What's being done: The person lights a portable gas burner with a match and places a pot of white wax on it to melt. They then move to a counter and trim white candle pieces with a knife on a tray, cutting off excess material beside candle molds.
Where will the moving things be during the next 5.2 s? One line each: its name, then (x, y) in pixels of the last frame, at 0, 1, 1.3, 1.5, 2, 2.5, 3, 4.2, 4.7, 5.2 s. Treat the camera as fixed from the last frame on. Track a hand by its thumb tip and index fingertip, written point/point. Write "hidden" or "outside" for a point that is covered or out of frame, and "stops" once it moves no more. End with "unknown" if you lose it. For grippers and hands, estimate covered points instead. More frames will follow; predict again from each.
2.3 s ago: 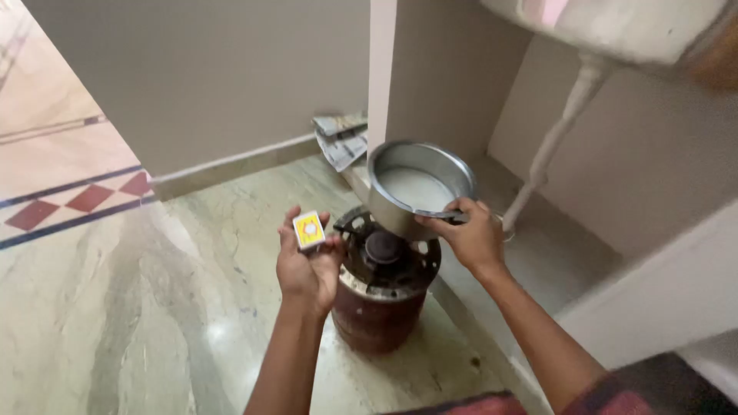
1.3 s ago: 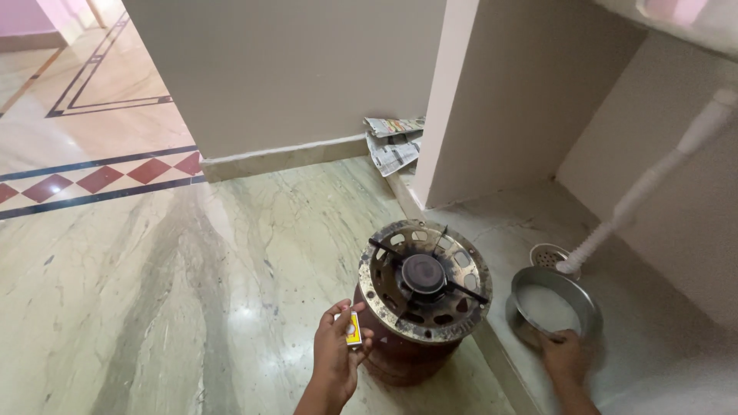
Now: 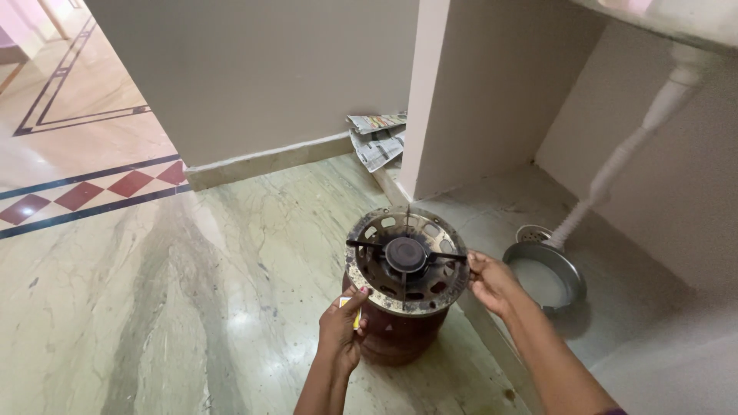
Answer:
yellow matchbox: (354, 316) (349, 324) (351, 324) (349, 324) (340, 334) (311, 326) (317, 346) (324, 351) (324, 344) (333, 326)
portable gas burner with red cylinder: (402, 280) (404, 278) (406, 277) (405, 278) (370, 276) stops
left hand: (366, 288)/(363, 288) (369, 313)/(353, 311) (372, 319)/(356, 314) (370, 315)/(366, 328) (329, 319)/(343, 312) (293, 313)/(320, 303) (317, 323)/(333, 331) (321, 326)/(340, 336) (333, 318)/(326, 312) (340, 331)/(337, 305)
right hand: (473, 254)/(460, 249) (434, 309)/(454, 291) (440, 308)/(456, 289) (442, 311)/(458, 294) (339, 356)/(339, 340) (308, 355)/(303, 338) (329, 332)/(327, 319) (340, 342)/(338, 329) (382, 314)/(384, 303) (362, 341)/(346, 317)

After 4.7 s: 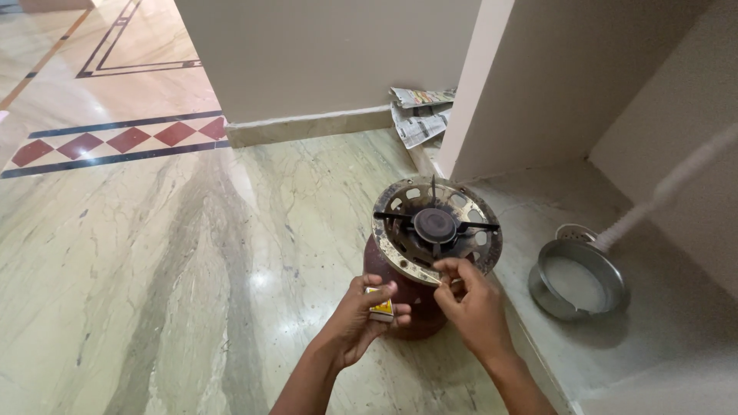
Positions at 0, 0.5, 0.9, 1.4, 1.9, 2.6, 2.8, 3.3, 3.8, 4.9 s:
yellow matchbox: (381, 307) (394, 290) (406, 287) (515, 338) (549, 331) (432, 363) stops
matchstick: (442, 280) (433, 281) (426, 282) (572, 323) (607, 336) (564, 294) (552, 275) (531, 259) (504, 251) (468, 245)
left hand: (391, 284)/(379, 278) (399, 297)/(393, 272) (406, 293)/(408, 278) (512, 335)/(512, 332) (552, 326)/(533, 316) (351, 286)/(354, 287) (368, 250)/(370, 239) (391, 254)/(391, 241) (384, 259)/(380, 249) (387, 259)/(383, 248)
right hand: (441, 287)/(443, 276) (419, 310)/(405, 284) (438, 289)/(429, 279) (584, 326)/(587, 312) (622, 338)/(625, 336) (589, 301)/(583, 295) (571, 288)/(568, 279) (547, 269)/(543, 269) (520, 261)/(516, 258) (485, 254)/(482, 251)

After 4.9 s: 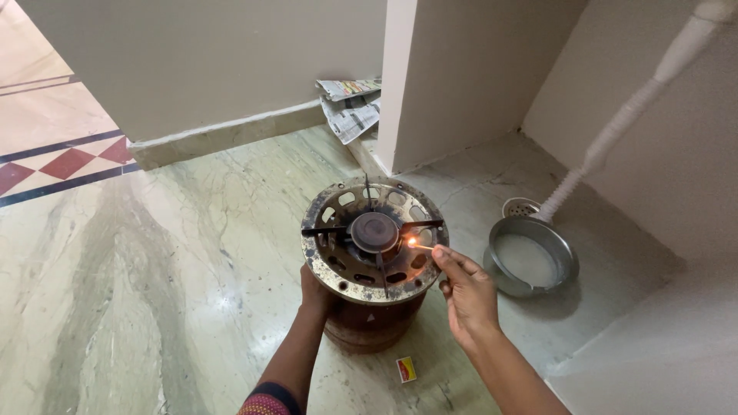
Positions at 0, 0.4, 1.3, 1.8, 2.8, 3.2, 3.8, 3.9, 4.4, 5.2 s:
steel pot of white wax: (530, 256) (530, 256) (530, 256) (530, 256) (530, 256) (530, 256) (542, 257) (549, 237) (435, 185) (376, 193)
matchstick: (423, 247) (421, 248) (417, 246) (417, 245) (477, 242) hidden hidden hidden hidden hidden
right hand: (440, 254)/(438, 250) (436, 256)/(437, 252) (430, 258)/(430, 254) (431, 257)/(431, 252) (498, 250)/(498, 265) (497, 327)/(504, 317) (541, 283)/(547, 285) (553, 279)/(561, 276) (480, 225)/(485, 214) (411, 238)/(413, 220)

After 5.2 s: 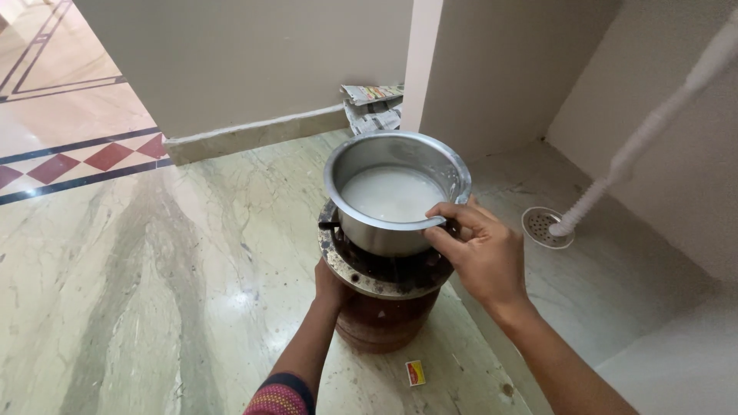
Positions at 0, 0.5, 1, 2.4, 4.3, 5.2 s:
yellow matchbox: (415, 372) (415, 372) (415, 372) (550, 304) outside hidden
left hand: (360, 266)/(353, 254) (363, 266)/(353, 251) (348, 259)/(345, 247) (327, 270)/(318, 273) unknown
right hand: (429, 233)/(432, 217) (439, 237)/(439, 218) (443, 347)/(454, 348) (544, 309)/(567, 298) outside (322, 316)/(321, 305)

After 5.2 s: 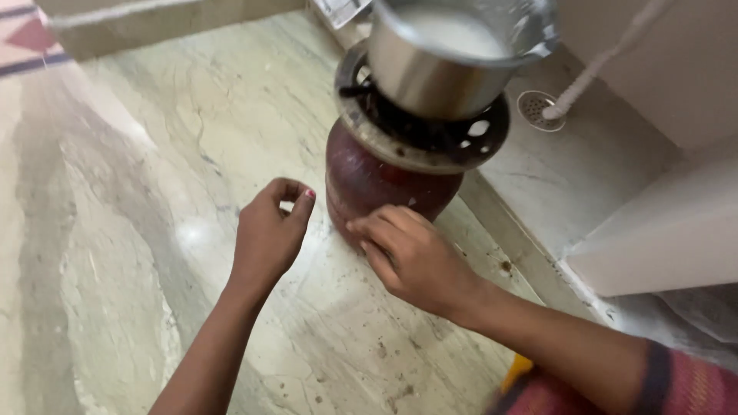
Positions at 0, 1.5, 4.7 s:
left hand: (311, 193)/(304, 195) (373, 120)/(364, 103) unknown
right hand: (367, 249)/(362, 235) (352, 198)/(360, 166) unknown

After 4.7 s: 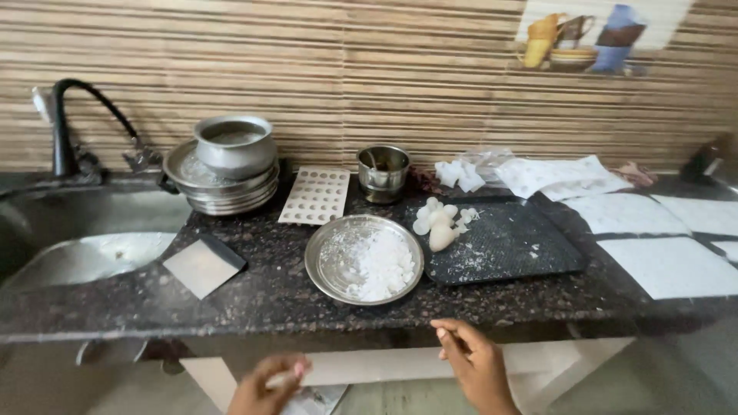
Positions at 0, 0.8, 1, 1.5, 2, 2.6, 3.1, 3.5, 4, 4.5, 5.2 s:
steel scraper knife with black handle: (204, 265) (204, 265) (205, 256) (197, 250) (306, 246) (523, 222) (541, 228) (551, 227) (527, 227) (530, 226) (522, 232)
small white candle piece with wick: hidden hidden hidden hidden hidden hidden (499, 195) (508, 199) (519, 204) (531, 209) hidden
left hand: (297, 357)/(299, 352) (278, 233)/(234, 244) (275, 235)/(233, 239) (245, 265)/(237, 261) (299, 209)/(307, 194) (525, 184)/(527, 171) (506, 195)/(499, 186) (497, 200)/(501, 198) (504, 203)/(505, 201) (531, 214)/(530, 207) (532, 212)/(527, 210)
right hand: (440, 335)/(435, 323) (410, 228)/(403, 223) (386, 215)/(380, 211) (363, 213)/(358, 212) (400, 204)/(407, 167) (562, 213)/(566, 213) (573, 214)/(582, 220) (569, 213)/(577, 217) (559, 206)/(561, 206) (575, 204)/(574, 202) (570, 207)/(565, 198)

